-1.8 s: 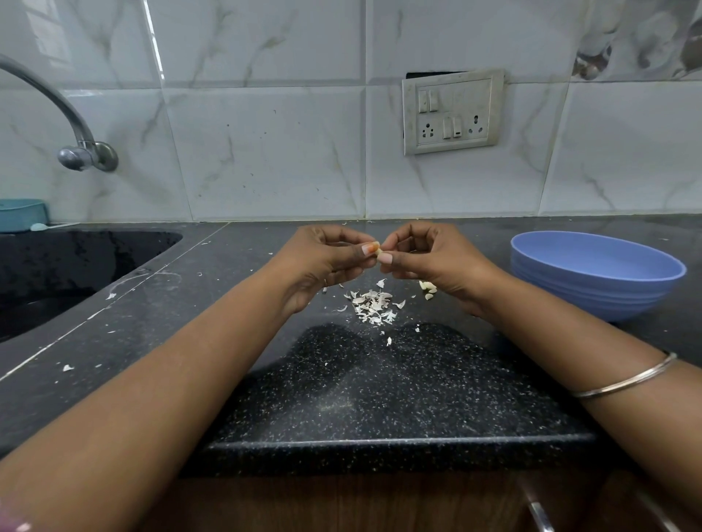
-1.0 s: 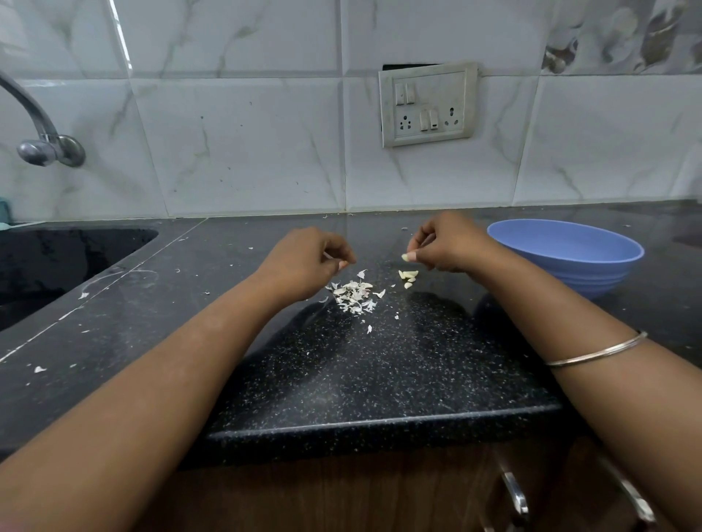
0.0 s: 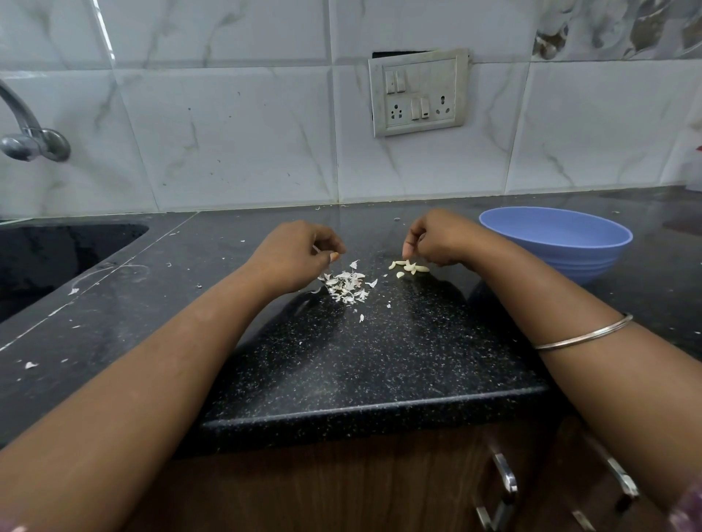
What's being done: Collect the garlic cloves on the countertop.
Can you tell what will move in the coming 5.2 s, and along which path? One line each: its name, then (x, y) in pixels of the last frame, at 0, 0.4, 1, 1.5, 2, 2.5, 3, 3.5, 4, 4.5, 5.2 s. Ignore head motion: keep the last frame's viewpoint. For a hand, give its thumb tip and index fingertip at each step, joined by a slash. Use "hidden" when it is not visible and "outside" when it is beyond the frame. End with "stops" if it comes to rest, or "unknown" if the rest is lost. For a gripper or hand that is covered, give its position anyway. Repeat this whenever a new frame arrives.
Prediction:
left hand: (334, 254)/(345, 253) (304, 260)/(323, 253) (323, 276)/(331, 268) (307, 256)/(313, 254) (307, 244)/(313, 244) (323, 276)/(317, 278) (356, 295)/(372, 302) (348, 270)/(347, 280) (322, 271)/(349, 266) (321, 264)/(335, 262) (349, 247)/(356, 239)
right hand: (425, 246)/(406, 259) (378, 266)/(346, 263) (359, 281)/(344, 281) (369, 257)/(347, 250) (400, 230)/(366, 230) (366, 272)/(351, 272) (400, 295)/(385, 310) (378, 272)/(356, 285) (367, 292)/(341, 308) (367, 271)/(349, 275) (388, 240)/(362, 241)

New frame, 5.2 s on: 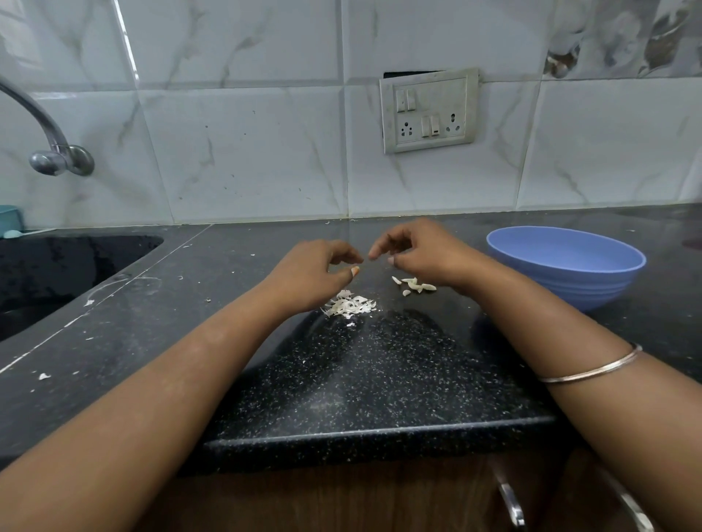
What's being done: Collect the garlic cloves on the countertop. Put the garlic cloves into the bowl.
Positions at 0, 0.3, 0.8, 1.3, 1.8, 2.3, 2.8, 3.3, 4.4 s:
bunch of peeled garlic cloves: (415, 285) (415, 285) (416, 288) (417, 291) (425, 290) (391, 255) (381, 245) (422, 258) (443, 254)
left hand: (355, 265)/(363, 256) (363, 267)/(369, 254) (374, 273)/(375, 265) (406, 249)/(416, 247) (399, 237)/(414, 245) (386, 230)/(414, 247) (370, 216)/(398, 232) (409, 182)/(424, 216) (412, 273)/(417, 267)
right hand: (395, 258)/(368, 260) (392, 271)/(386, 261) (398, 291)/(385, 284) (416, 281)/(400, 282) (412, 284)/(409, 281) (393, 258)/(393, 253) (413, 218)/(400, 225) (416, 236)/(401, 223) (435, 247)/(421, 237)

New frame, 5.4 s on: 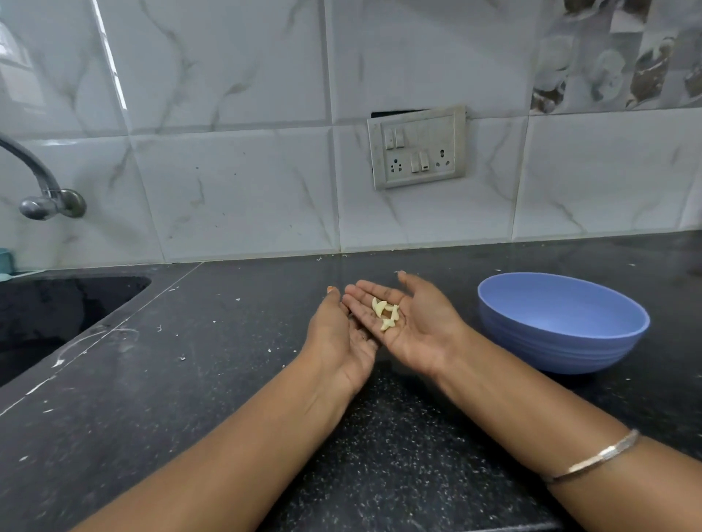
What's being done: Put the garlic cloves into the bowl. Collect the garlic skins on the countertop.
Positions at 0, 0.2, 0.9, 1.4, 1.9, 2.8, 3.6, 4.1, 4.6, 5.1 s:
bunch of peeled garlic cloves: (386, 313) (384, 317) (366, 298) (399, 291) (531, 295) (539, 343) stops
left hand: (337, 288)/(371, 291) (341, 294)/(369, 292) (327, 264)/(358, 264) (360, 242)/(388, 242) (488, 245)/(514, 255) (509, 250)/(519, 299) (376, 251)/(381, 258) (296, 327)/(301, 318) (286, 335)/(292, 329) (282, 340)/(298, 339)
right hand: (392, 272)/(351, 287) (390, 275)/(348, 289) (362, 264)/(335, 260) (392, 264)/(368, 243) (530, 260)/(491, 245) (554, 251)/(506, 276) (394, 245)/(378, 234) (329, 342)/(331, 323) (309, 379)/(313, 371) (317, 353)/(332, 365)

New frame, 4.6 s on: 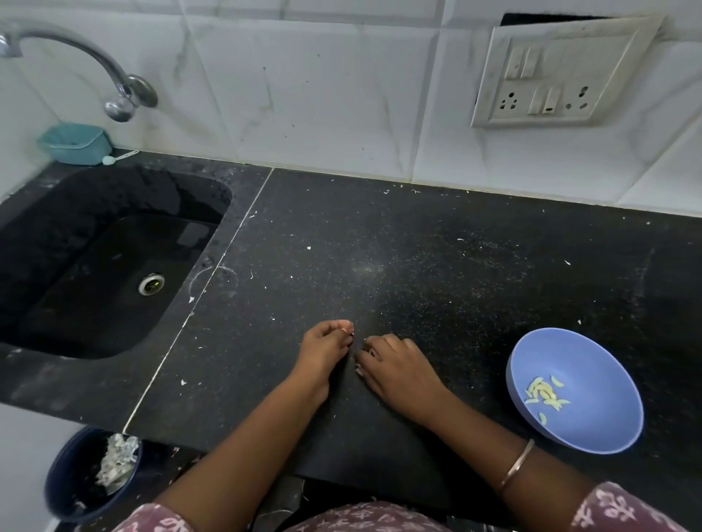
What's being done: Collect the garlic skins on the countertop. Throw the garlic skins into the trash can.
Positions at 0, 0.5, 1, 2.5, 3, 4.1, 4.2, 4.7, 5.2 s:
pile of white garlic skins: hidden hidden hidden (332, 349) (339, 355) (331, 363) (328, 365) (310, 358) (204, 403)
left hand: (348, 330)/(353, 326) (345, 335)/(357, 331) (365, 324)/(398, 327) (338, 330)/(359, 328) (344, 336)/(366, 336) (338, 339)/(356, 334) (335, 339)/(355, 334) (310, 334)/(329, 328) (194, 375)/(195, 375)
right hand: (361, 371)/(365, 360) (370, 355)/(379, 361) (354, 350)/(352, 342) (385, 375)/(382, 370) (402, 399)/(390, 384) (343, 347)/(327, 347) (335, 349)/(327, 345) (315, 336)/(306, 324) (196, 361)/(175, 380)

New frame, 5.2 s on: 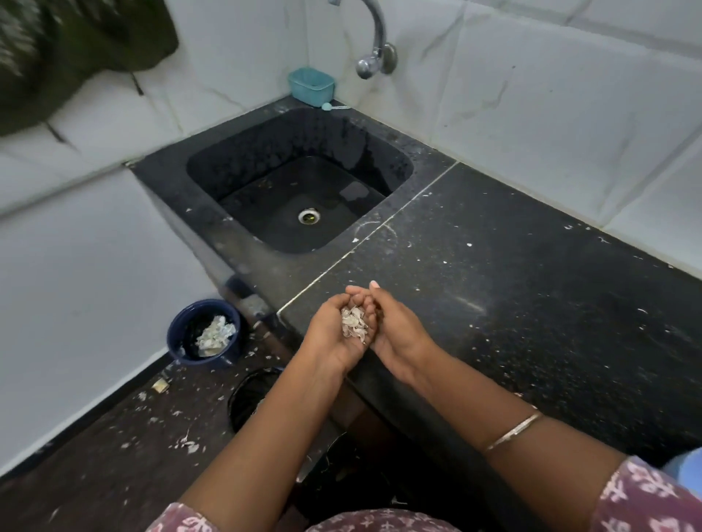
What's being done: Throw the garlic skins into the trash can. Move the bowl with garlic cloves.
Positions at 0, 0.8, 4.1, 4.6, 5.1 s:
pile of white garlic skins: (353, 324) (223, 381) hidden hidden hidden
blue plastic bowl: (686, 472) (686, 472) (686, 472) (686, 472) outside
left hand: (354, 298)/(365, 297) (213, 365)/(220, 354) unknown
right hand: (367, 287)/(343, 293) (224, 350)/(207, 359) (565, 323)/(549, 307) outside outside

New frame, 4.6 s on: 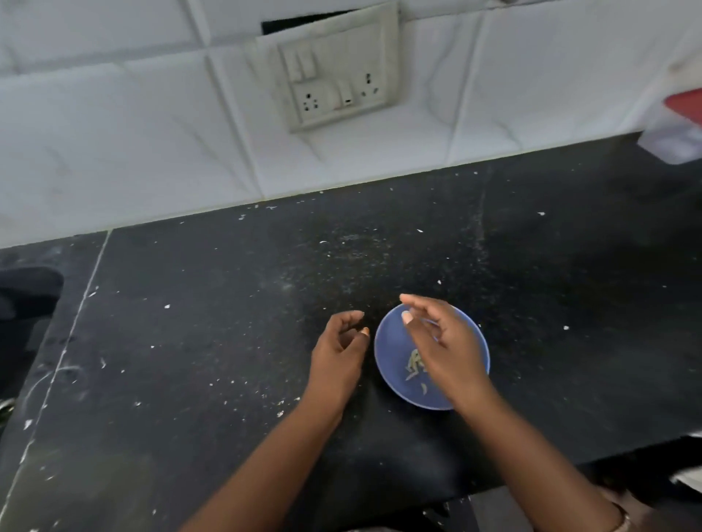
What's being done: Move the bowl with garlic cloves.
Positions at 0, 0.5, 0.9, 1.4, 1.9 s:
blue plastic bowl: (431, 355) (425, 351) (349, 351) (270, 376) (267, 377)
left hand: (365, 330)/(366, 313) (391, 327)/(395, 319) (301, 318)/(319, 318) (218, 348)/(245, 349) (217, 348)/(227, 344)
right hand: (406, 312)/(398, 298) (451, 334)/(447, 304) (375, 333)/(366, 302) (296, 352)/(291, 315) (282, 344)/(291, 312)

